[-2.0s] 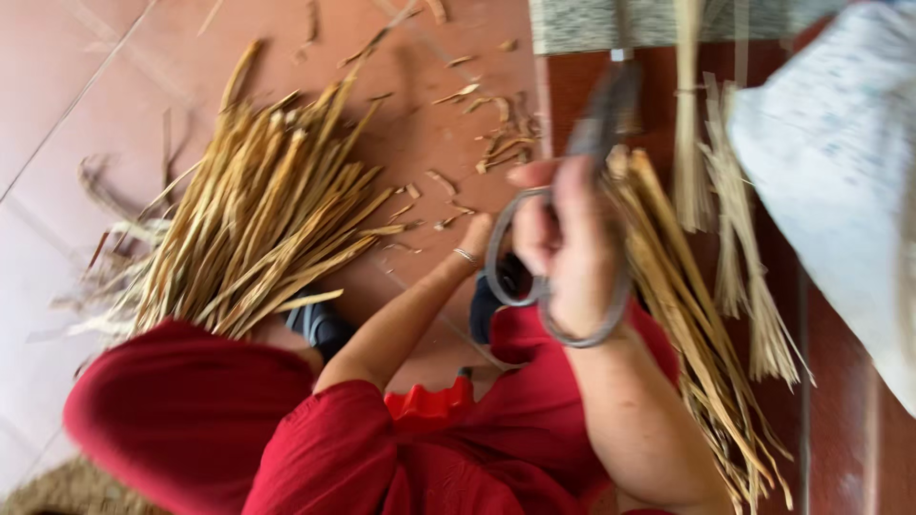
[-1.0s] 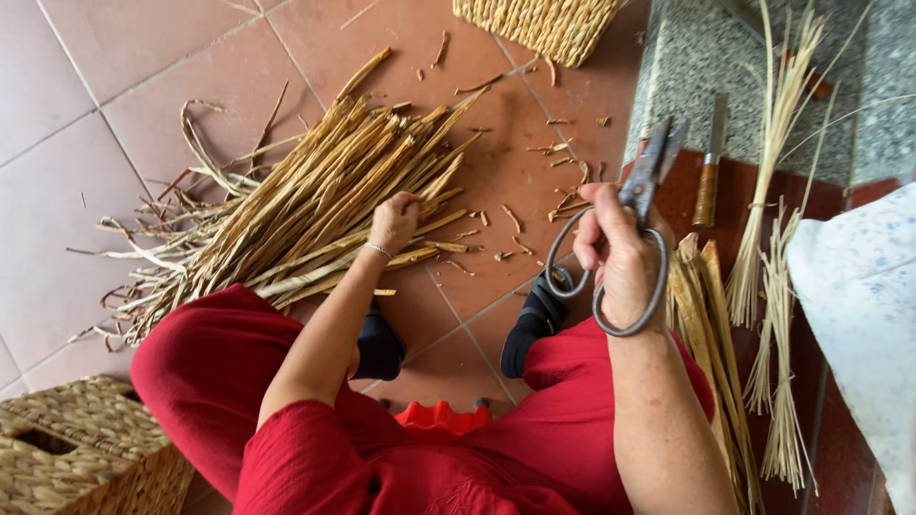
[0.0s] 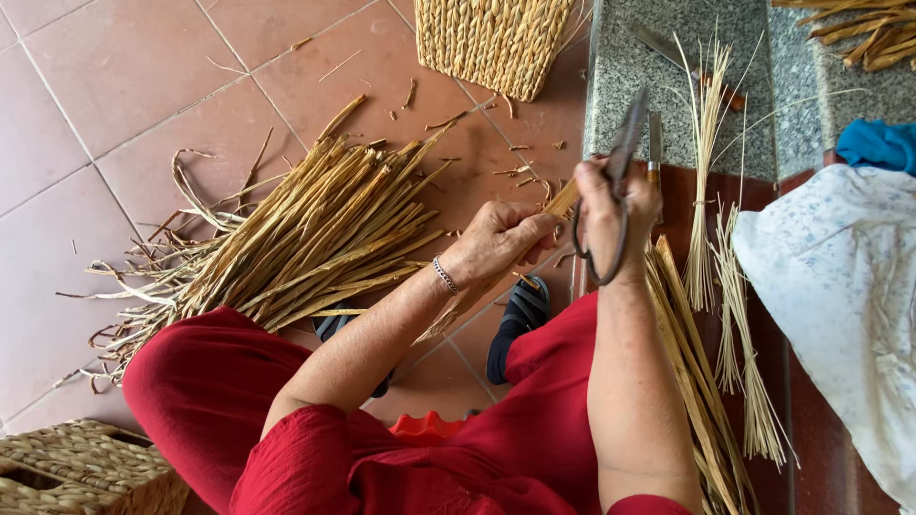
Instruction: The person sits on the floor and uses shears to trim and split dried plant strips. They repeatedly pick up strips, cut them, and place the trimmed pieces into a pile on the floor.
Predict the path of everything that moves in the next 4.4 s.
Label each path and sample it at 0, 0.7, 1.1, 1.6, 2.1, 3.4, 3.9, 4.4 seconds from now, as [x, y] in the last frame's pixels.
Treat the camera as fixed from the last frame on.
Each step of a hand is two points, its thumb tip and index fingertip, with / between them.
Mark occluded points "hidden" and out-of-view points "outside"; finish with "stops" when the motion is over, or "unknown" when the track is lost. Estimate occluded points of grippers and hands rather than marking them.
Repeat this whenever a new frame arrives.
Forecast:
large metal shears: [613, 183] [795, 226] [729, 212] [547, 219] [506, 245] [728, 181] [572, 205] [757, 187]
dried plant strip: [522, 243] [592, 281] [534, 275] [506, 215] [478, 195] [546, 182] [505, 237] [585, 234]
left hand: [551, 217]/[552, 244] [474, 337]/[466, 364] [464, 333]/[474, 305] [503, 228]/[501, 219] [474, 208]/[478, 205] [479, 232]/[486, 244] [509, 237]/[511, 265] [490, 290]/[496, 310]
right hand: [587, 164]/[586, 177] [786, 193]/[784, 196] [698, 186]/[693, 196] [528, 208]/[514, 212] [493, 232]/[485, 219] [736, 143]/[712, 140] [540, 192]/[542, 203] [742, 150]/[737, 166]

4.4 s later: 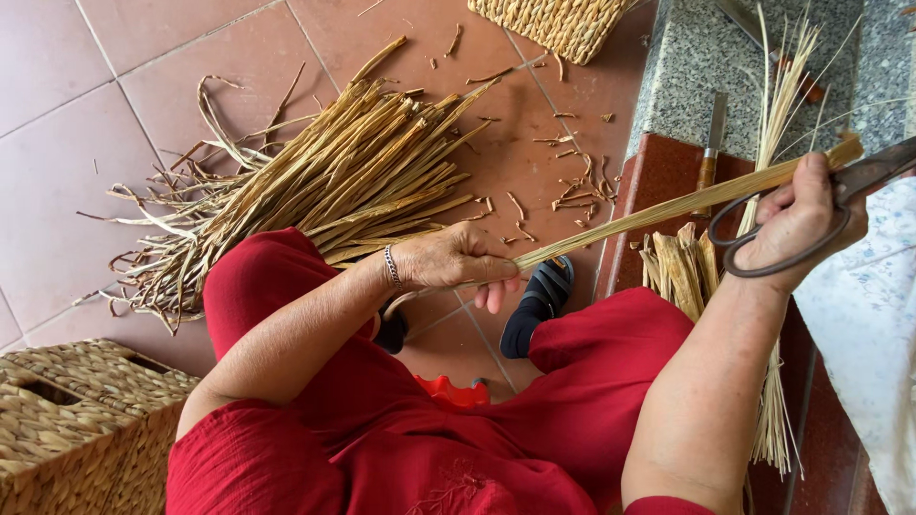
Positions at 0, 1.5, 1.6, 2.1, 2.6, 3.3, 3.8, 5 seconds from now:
large metal shears: [823, 197] [546, 220] [559, 220] [567, 205] [718, 195] outside outside [750, 265]
dried plant strip: [623, 225] [472, 190] [473, 187] [512, 210] [565, 204] [718, 388] [740, 455] hidden
left hand: [512, 272]/[515, 293] [468, 190]/[475, 207] [468, 192]/[478, 202] [507, 227]/[513, 221] [474, 252]/[475, 241] [612, 260]/[655, 237] [555, 263]/[563, 252] [437, 217]/[433, 207]
right hand: [815, 154]/[804, 171] [525, 210]/[531, 218] [541, 199]/[533, 211] [533, 192]/[534, 202] [715, 156]/[698, 162] outside outside [748, 244]/[727, 241]

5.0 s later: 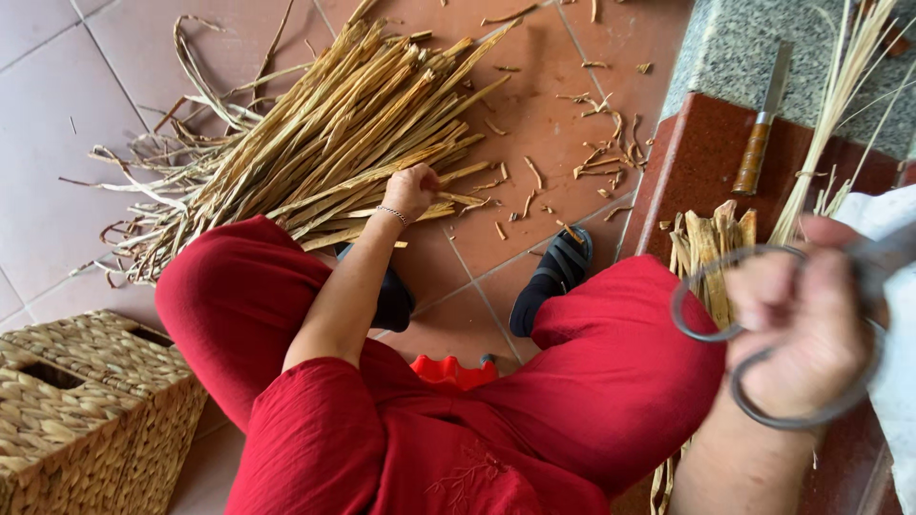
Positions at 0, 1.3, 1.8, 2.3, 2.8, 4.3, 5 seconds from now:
large metal shears: [830, 293] [642, 155] [894, 185] outside [864, 259] [577, 252] [624, 218]
dried plant strip: [422, 186] [570, 153] [656, 214] [688, 274] [605, 255] [537, 197] [523, 254]
left hand: [444, 189]/[440, 178] [583, 166]/[581, 169] [559, 253]/[548, 275] [485, 280]/[477, 295] [453, 269]/[476, 236] [554, 189]/[552, 191] [569, 213]/[576, 179]
right hand: [831, 269]/[801, 258] [611, 126]/[610, 131] [871, 137]/[856, 155] outside [830, 224]/[822, 234] [575, 241]/[553, 219] [592, 199]/[586, 210]

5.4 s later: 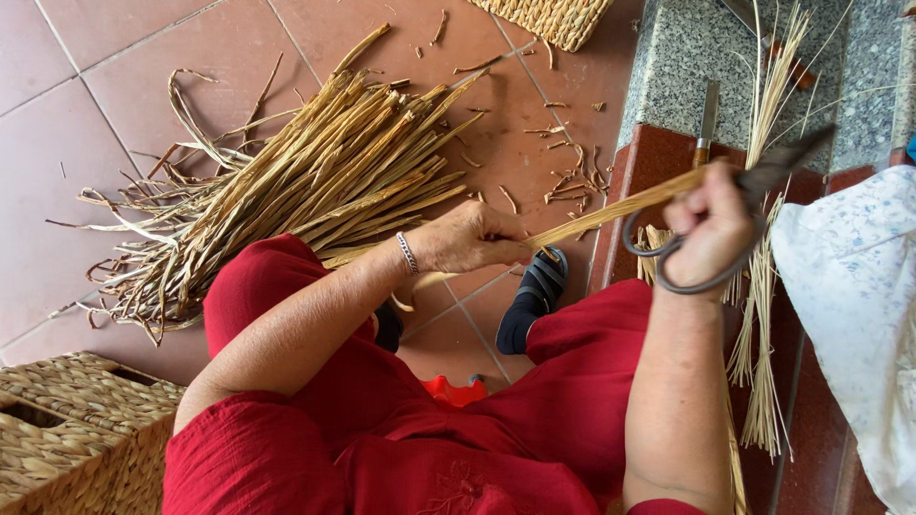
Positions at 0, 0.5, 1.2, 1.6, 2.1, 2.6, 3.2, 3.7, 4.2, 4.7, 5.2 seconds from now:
large metal shears: [730, 203] [834, 246] [579, 226] [600, 200] [608, 208] [572, 231] [577, 224] [649, 204] [881, 302] outside outside
dried plant strip: [572, 227] [593, 199] [445, 132] [560, 212] [541, 241] [466, 158] [480, 180] [537, 199] [605, 218] [741, 378] [711, 463]
left hand: [522, 258]/[526, 257] [431, 189]/[425, 192] [446, 178]/[486, 96] [484, 268]/[544, 254] [533, 256]/[541, 216] [478, 156]/[485, 146] [488, 188]/[497, 176] [512, 212]/[519, 215] [454, 201]/[459, 196] [638, 237]/[668, 231] [498, 204]/[497, 206]
right hand: [722, 166]/[715, 176] [860, 211]/[831, 225] [570, 206]/[541, 205] [568, 190]/[567, 170] [571, 195]/[582, 173] [562, 208]/[534, 211] [571, 200]/[546, 219] [620, 177]/[618, 201] [891, 263]/[870, 280] outside outside

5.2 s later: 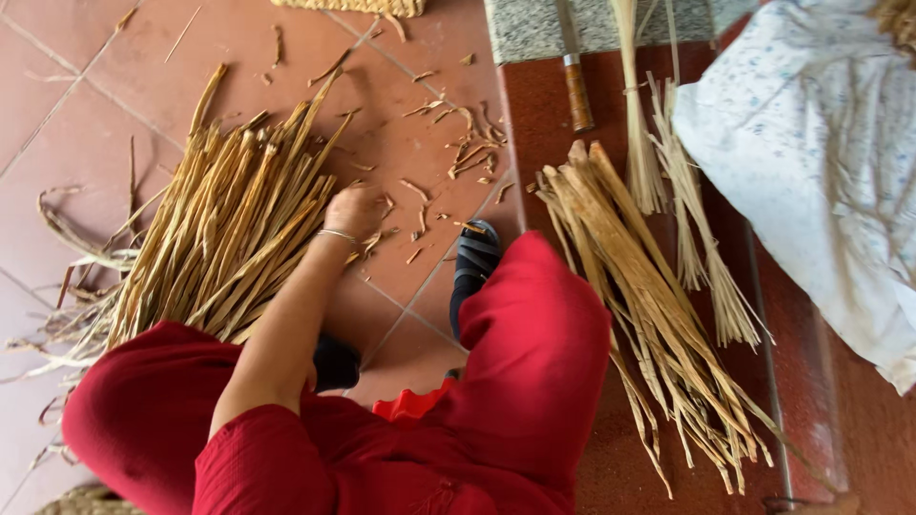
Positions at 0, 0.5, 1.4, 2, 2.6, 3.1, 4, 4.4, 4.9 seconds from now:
large metal shears: [794, 505] [813, 377] [437, 250] [419, 250] [424, 250] [443, 209] [586, 77] [674, 75] [620, 89]
wide dried plant strip: hidden [321, 277] [379, 196] [367, 205] [364, 216] [382, 218] [428, 217] [453, 218] [243, 174]
left hand: [385, 198]/[386, 199] [336, 296]/[338, 276] [385, 197]/[388, 183] [369, 191]/[384, 191] [368, 197]/[380, 201] [382, 207]/[401, 203] [382, 266]/[387, 299] [339, 311]/[346, 340] [250, 220]/[277, 216]
right hand: [841, 472]/[833, 477] [837, 346]/[829, 357] [400, 228]/[415, 201] [384, 235]/[400, 202] [391, 235]/[411, 221] [406, 203]/[415, 204] [558, 58]/[555, 71] [654, 46]/[655, 48] [599, 49]/[601, 64]

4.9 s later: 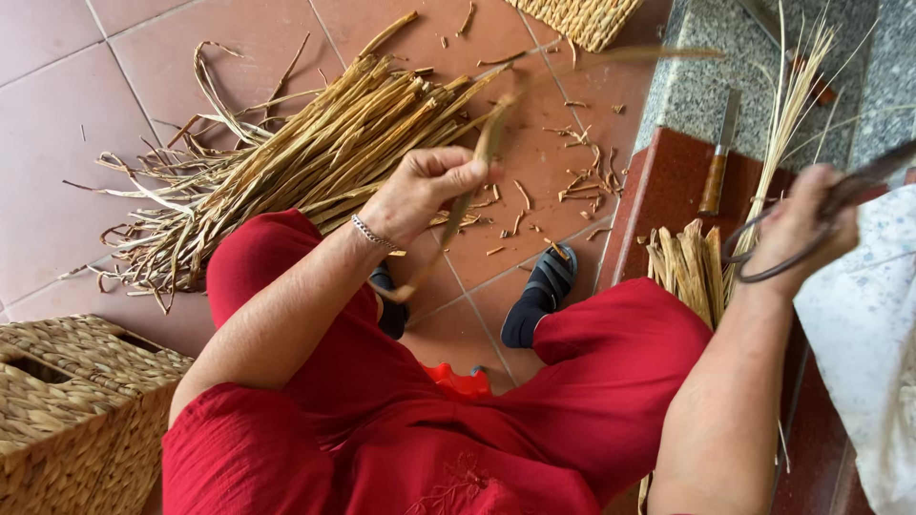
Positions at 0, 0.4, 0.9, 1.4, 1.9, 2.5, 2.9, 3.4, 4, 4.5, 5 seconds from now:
large metal shears: [816, 207] [664, 210] [566, 217] [605, 211] [568, 197] [662, 168] [752, 172] [794, 159] [863, 416] [765, 506] [723, 478]
wide dried plant strip: [494, 129] [418, 103] [424, 101] [403, 108] [478, 137] [556, 208] [596, 221] [633, 200] [773, 344] [709, 451] [699, 415]
left hand: [479, 168]/[493, 174] [394, 87]/[403, 93] [346, 85]/[361, 92] [343, 88]/[360, 97] [494, 196]/[503, 201] [516, 238]/[510, 267] [497, 278]/[481, 310] [480, 279]/[485, 289] [459, 280]/[463, 269] [417, 253]/[415, 251] [384, 229]/[384, 228]
right hand: [817, 168]/[808, 180] [654, 186]/[624, 192] [596, 185]/[529, 196] [640, 178]/[575, 203] [557, 176]/[530, 181] [641, 140]/[644, 141] [733, 138]/[732, 139] [774, 133]/[779, 126] [818, 411]/[818, 415] [735, 469]/[734, 472] [716, 446]/[727, 456]

